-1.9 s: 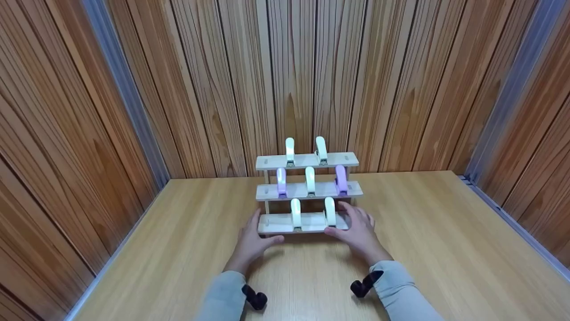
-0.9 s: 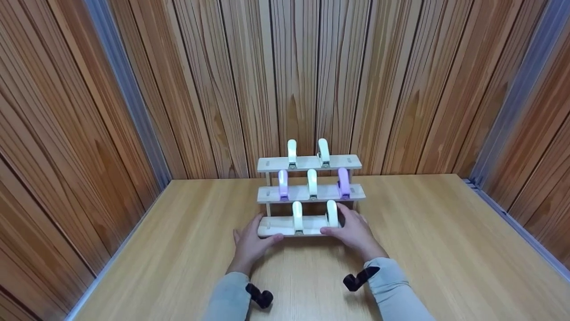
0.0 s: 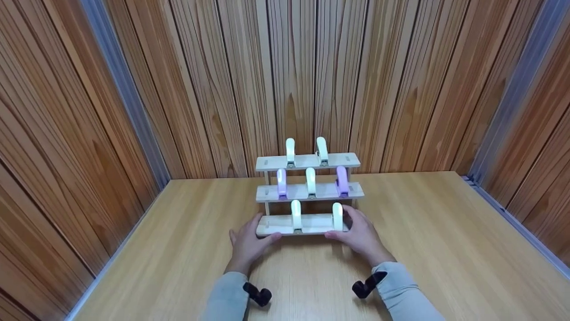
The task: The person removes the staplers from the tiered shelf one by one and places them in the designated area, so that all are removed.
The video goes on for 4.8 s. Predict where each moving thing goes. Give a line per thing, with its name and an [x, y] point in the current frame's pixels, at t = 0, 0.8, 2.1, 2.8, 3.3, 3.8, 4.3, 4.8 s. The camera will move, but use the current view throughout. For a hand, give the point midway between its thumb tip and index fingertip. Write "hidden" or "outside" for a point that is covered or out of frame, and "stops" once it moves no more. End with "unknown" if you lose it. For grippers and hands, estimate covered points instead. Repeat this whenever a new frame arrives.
pale green stapler: [338, 217] [357, 220] [377, 216] [381, 218] [381, 215] [381, 210] stops
right hand: [337, 219] [357, 222] [377, 217] [381, 219] [381, 216] [380, 212] stops

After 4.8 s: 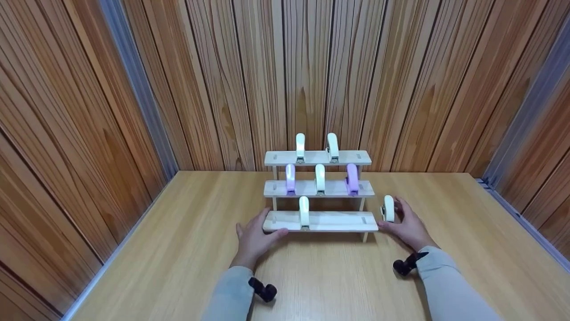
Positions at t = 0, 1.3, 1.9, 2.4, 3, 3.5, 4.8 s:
right hand: [391, 208] [374, 200] [353, 207] [328, 213] [310, 213] [307, 213] [314, 218]

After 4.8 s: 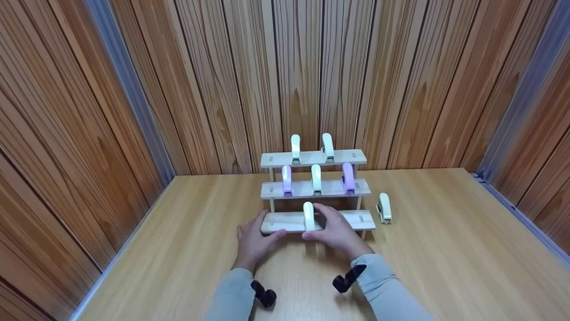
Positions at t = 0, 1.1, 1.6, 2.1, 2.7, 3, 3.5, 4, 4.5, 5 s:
pale green stapler: [309, 216] [345, 219] [362, 219] [381, 218] [397, 219] [402, 221] [409, 223] [415, 222] [413, 217] [411, 211]
right hand: [312, 218] [347, 222] [364, 221] [383, 220] [398, 221] [403, 222] [410, 224] [416, 223] [413, 218] [413, 212]

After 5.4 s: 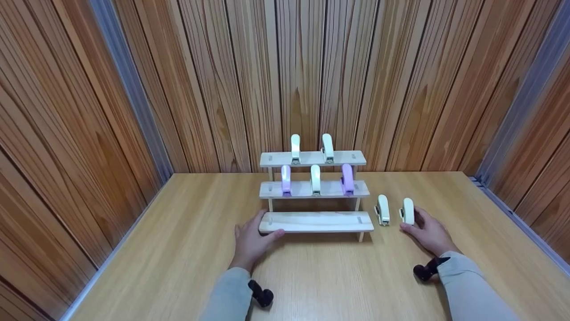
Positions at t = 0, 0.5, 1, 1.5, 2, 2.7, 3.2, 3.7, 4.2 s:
pale green stapler: [408, 211] [405, 209] [402, 206] [408, 206] [412, 206] [418, 207] [422, 206] [426, 205] [428, 205]

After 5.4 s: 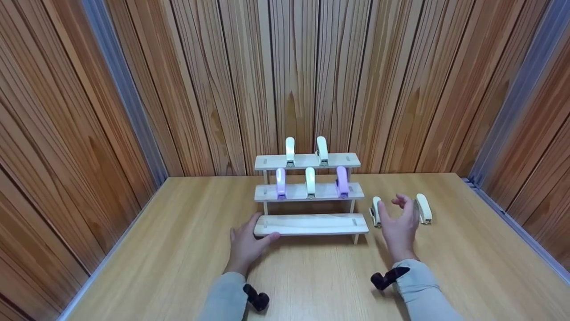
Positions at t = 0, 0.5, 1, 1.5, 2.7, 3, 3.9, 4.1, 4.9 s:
pale green stapler: [310, 182] [310, 182] [310, 182] [310, 182] [310, 182] [310, 182] [311, 183] [311, 184] [320, 192]
right hand: [392, 199] [367, 195] [343, 197] [325, 197] [316, 191] [315, 189] [315, 188] [316, 189] [325, 197]

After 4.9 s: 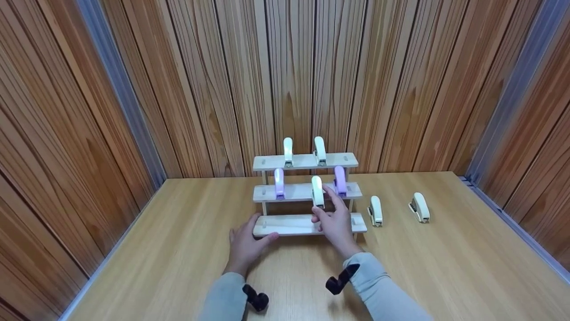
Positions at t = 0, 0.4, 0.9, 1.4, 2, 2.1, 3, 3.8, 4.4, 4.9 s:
pale green stapler: [318, 192] [322, 195] [332, 200] [345, 204] [365, 208] [370, 209] [399, 217] [409, 223] [409, 226] [413, 228]
right hand: [323, 197] [327, 200] [338, 206] [351, 211] [371, 216] [376, 217] [406, 222] [415, 227] [416, 232] [419, 234]

